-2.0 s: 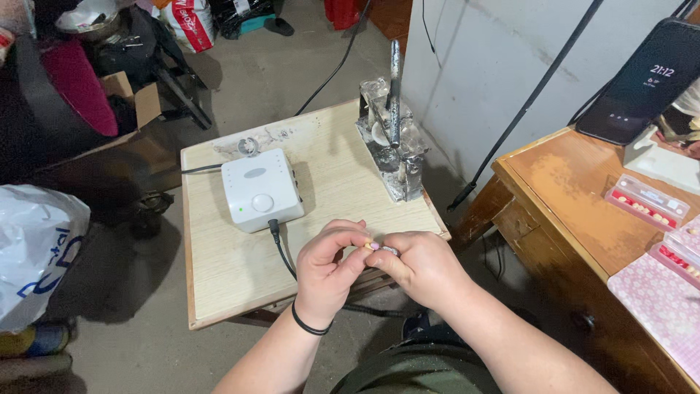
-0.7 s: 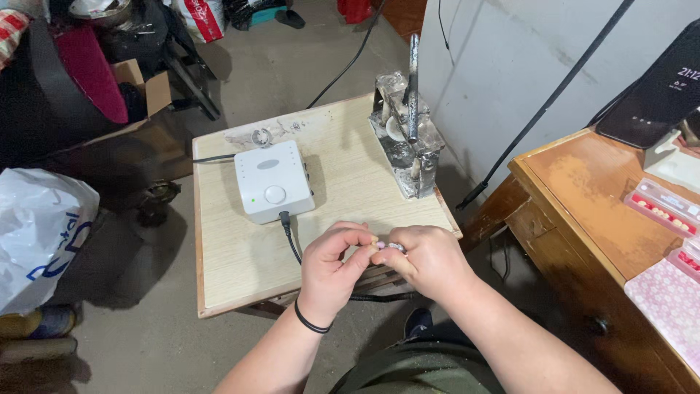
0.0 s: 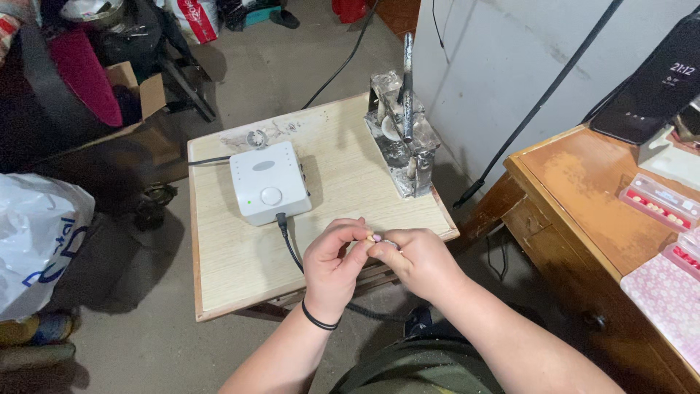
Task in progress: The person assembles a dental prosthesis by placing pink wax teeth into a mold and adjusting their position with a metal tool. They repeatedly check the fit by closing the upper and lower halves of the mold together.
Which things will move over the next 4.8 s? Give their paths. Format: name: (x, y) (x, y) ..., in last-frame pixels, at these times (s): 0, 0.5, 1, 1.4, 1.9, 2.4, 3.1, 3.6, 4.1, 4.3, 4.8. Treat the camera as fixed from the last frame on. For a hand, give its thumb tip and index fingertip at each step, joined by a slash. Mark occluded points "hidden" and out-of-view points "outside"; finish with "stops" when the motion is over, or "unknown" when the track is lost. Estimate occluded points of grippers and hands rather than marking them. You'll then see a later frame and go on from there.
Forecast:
small artificial tooth: (371, 238) (371, 236) (374, 244) (374, 244) (374, 238) (372, 244) (374, 242) (374, 243) (378, 243) (383, 250) hidden
rotary grinding handpiece: (392, 245) (392, 247) (396, 247) (396, 248) (396, 247) (393, 249) (394, 250) (390, 252) (416, 242) (417, 243) (411, 241)
left hand: (371, 240)/(368, 237) (372, 240)/(368, 233) (374, 244)/(371, 240) (375, 244)/(372, 241) (372, 243)/(369, 240) (375, 244)/(372, 240) (375, 245)/(370, 240) (377, 245)/(374, 239) (381, 244)/(376, 238) (384, 251)/(385, 242) (379, 244)/(382, 240)
right hand: (369, 244)/(384, 259) (372, 245)/(388, 259) (373, 251)/(388, 253) (378, 251)/(393, 253) (377, 248)/(397, 251) (375, 251)/(387, 260) (374, 249)/(392, 253) (377, 250)/(383, 262) (386, 246)/(388, 247) (388, 254)/(389, 253) (399, 259)/(398, 241)

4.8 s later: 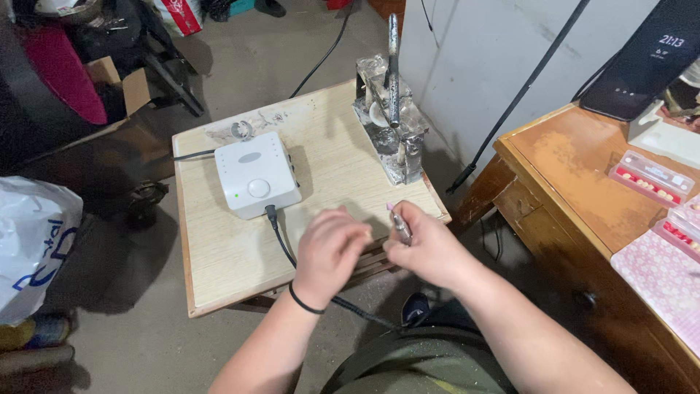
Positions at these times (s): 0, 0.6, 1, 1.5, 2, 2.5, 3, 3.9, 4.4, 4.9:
rotary grinding handpiece: (402, 229) (438, 231) (371, 208) (367, 207) (372, 209) (372, 209) (372, 209) hidden hidden hidden
left hand: (369, 234)/(372, 229) (418, 260)/(418, 259) (300, 198)/(308, 193) (340, 183)/(338, 175) (455, 206)/(455, 209) (651, 299)/(628, 293) outside outside outside outside
right hand: (391, 247)/(389, 230) (411, 209)/(420, 197) (359, 201)/(361, 184) (375, 202)/(375, 195) (503, 257)/(496, 228) (689, 278)/(592, 216) outside outside outside outside

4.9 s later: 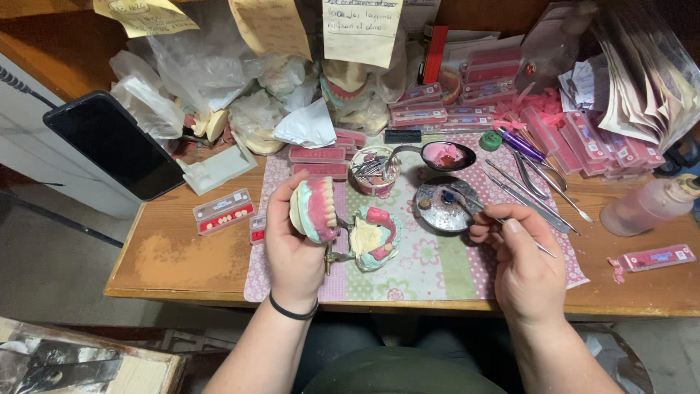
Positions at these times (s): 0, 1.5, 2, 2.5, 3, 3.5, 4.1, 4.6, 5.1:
metal wax spatula: (505, 224) (514, 216) (408, 265) (405, 270) (403, 271) (402, 276) (408, 271) (520, 224) (506, 229)
left hand: (332, 214)/(297, 173) (337, 219)/(306, 184) (335, 221)/(306, 185) (335, 221)/(304, 187) (335, 220)/(305, 187) (333, 219)/(304, 187) (334, 220)/(304, 187) (333, 217)/(311, 184) (340, 216)/(317, 169)
right hand: (509, 224)/(491, 209) (532, 221)/(518, 215) (429, 296)/(414, 280) (427, 302)/(410, 283) (423, 302)/(408, 285) (421, 308)/(404, 290) (434, 304)/(417, 288) (513, 254)/(501, 202) (525, 244)/(516, 233)

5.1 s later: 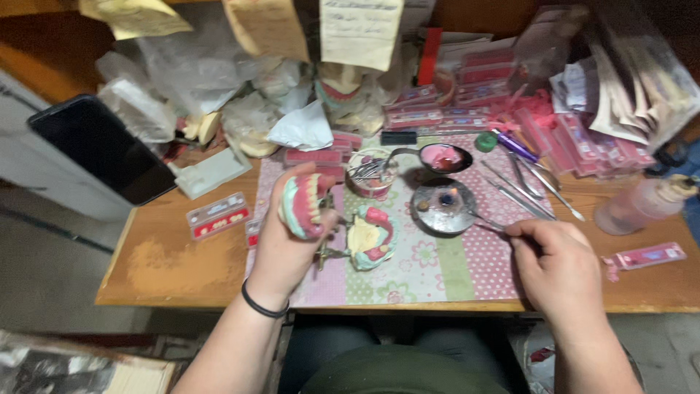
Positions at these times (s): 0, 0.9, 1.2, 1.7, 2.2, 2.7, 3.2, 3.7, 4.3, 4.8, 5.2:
small artificial tooth: hidden hidden hidden (374, 269) (377, 252) (378, 251) (378, 250) hidden hidden hidden hidden
hinged dental mold (articulator with upper and lower casts): (337, 224) (330, 227) (330, 227) (330, 227) (335, 223) (337, 222) (336, 222) (337, 223) (338, 225) (345, 227) (351, 224)
metal wax spatula: (503, 228) (506, 235) (506, 235) (506, 235) (506, 235) (506, 235) (506, 235) (506, 235) (511, 231) (562, 214) (541, 186)
left hand: (338, 218)/(314, 170) (302, 262)/(297, 262) (323, 293)/(317, 295) (377, 270)/(354, 269) (347, 259)/(282, 177) (353, 260)/(285, 173) (355, 258)/(287, 173) (356, 257)/(286, 173) (337, 216)/(303, 163) (342, 211)/(313, 172) (347, 211)/(319, 175)
right hand: (520, 242)/(511, 232) (473, 255)/(477, 253) (415, 295)/(414, 281) (380, 262)/(376, 259) (381, 261)/(376, 248) (383, 258)/(377, 246) (379, 258)/(374, 245) (386, 257)/(377, 243) (506, 245)/(523, 244) (523, 208)/(536, 198) (532, 182)/(512, 179)

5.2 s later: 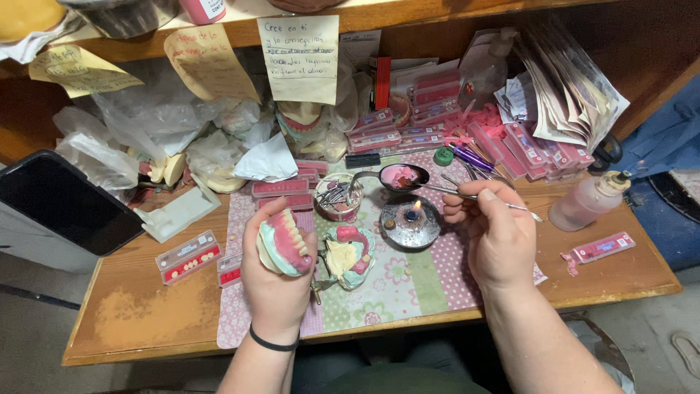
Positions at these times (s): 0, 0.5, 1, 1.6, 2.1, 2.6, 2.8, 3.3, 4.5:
metal wax spatula: (477, 198) (469, 204) (408, 288) (446, 295) (468, 198) (410, 289) (403, 302) (404, 303) (496, 206)
right hand: (482, 192)/(464, 190) (492, 202)/(471, 199) (425, 297)/(407, 288) (437, 294)/(420, 286) (479, 192)/(464, 190) (429, 304)/(410, 289) (415, 315)/(398, 300) (417, 319)/(400, 304) (504, 207)/(494, 197)

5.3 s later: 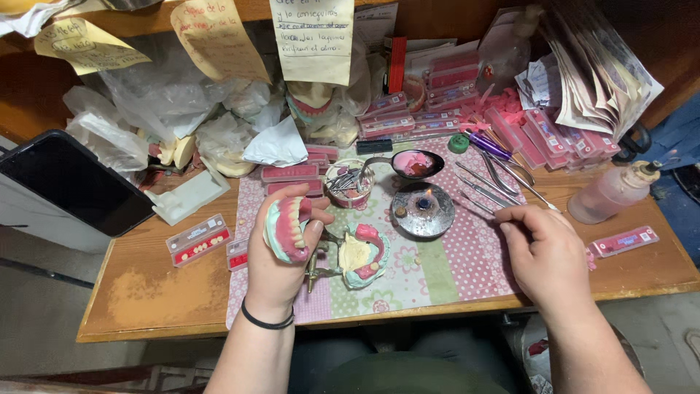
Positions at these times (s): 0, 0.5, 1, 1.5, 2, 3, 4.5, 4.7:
metal wax spatula: (492, 216) (479, 217) (538, 221) stops
right hand: (508, 226)/(499, 218) (492, 227)/(489, 219) (450, 233)/(449, 213) (453, 236)/(456, 224) (447, 236)/(448, 217) (441, 235)/(446, 229) (438, 148)/(443, 145) (437, 156)/(421, 147)

